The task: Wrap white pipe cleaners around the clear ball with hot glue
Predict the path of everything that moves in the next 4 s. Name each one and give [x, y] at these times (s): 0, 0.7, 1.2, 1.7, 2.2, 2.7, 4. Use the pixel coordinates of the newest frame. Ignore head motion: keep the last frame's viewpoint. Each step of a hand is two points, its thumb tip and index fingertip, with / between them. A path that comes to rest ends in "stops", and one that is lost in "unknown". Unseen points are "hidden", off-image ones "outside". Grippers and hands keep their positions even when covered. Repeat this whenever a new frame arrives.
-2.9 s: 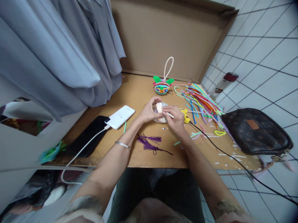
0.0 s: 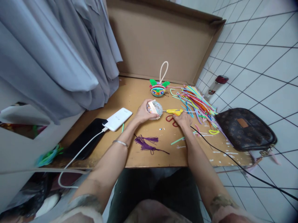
yellow hot glue gun: [176, 112] [172, 104] stops
right hand: [173, 114]/[179, 115] [168, 109]/[172, 109] [169, 109]/[173, 110] [169, 111]/[172, 110] stops

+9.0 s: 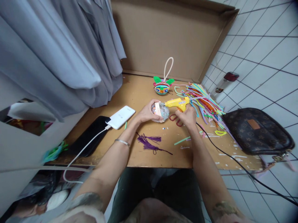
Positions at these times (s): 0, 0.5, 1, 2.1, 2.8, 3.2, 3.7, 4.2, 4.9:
right hand: [177, 111]/[178, 109] [176, 111]/[179, 111] [175, 111]/[178, 110] [176, 111]/[180, 111] [176, 112]/[179, 111] [176, 111]/[179, 111] [176, 112]/[180, 112] [181, 109]/[185, 111] [167, 105]/[165, 99]

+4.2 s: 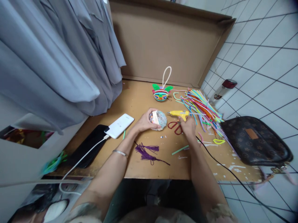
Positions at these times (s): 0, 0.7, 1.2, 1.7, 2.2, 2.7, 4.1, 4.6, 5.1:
right hand: [179, 116]/[183, 118] [164, 116]/[162, 109] [166, 120]/[162, 119] [164, 123]/[159, 120] stops

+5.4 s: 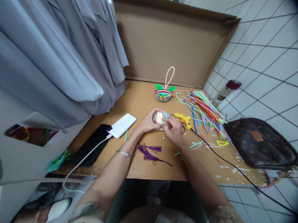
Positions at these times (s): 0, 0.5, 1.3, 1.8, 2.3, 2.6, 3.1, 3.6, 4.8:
left hand: [162, 126]/[161, 113] [162, 126]/[161, 115] [165, 128]/[163, 114] [166, 124]/[160, 113] [165, 124]/[160, 113] [165, 123]/[160, 113] [161, 118]/[157, 110] [163, 120]/[160, 112] [164, 118]/[160, 110]
right hand: [166, 124]/[161, 121] [166, 124]/[161, 121] [167, 123]/[163, 119] [174, 119]/[170, 116] [173, 119]/[168, 116] [167, 122]/[166, 113] [160, 124]/[167, 110] [161, 124]/[167, 111] [162, 122]/[167, 111]

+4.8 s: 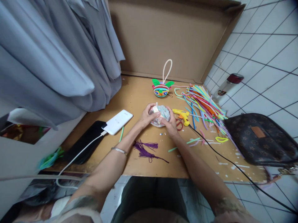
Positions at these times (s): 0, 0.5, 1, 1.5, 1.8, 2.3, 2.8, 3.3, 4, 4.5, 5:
yellow hot glue gun: [182, 114] [182, 114] [182, 114] [182, 114] [182, 114] [181, 112] [180, 106] [177, 106] stops
left hand: [160, 114]/[156, 106] [162, 116]/[158, 106] [163, 126]/[156, 105] stops
right hand: [159, 118]/[164, 106] [160, 117]/[165, 106] [158, 118]/[163, 106] [158, 118]/[164, 105] [169, 111]/[175, 104] [179, 115]/[185, 116] [178, 110]/[183, 108] [175, 111]/[180, 109] [175, 112]/[180, 109] [175, 112]/[180, 110] [174, 110]/[180, 109]

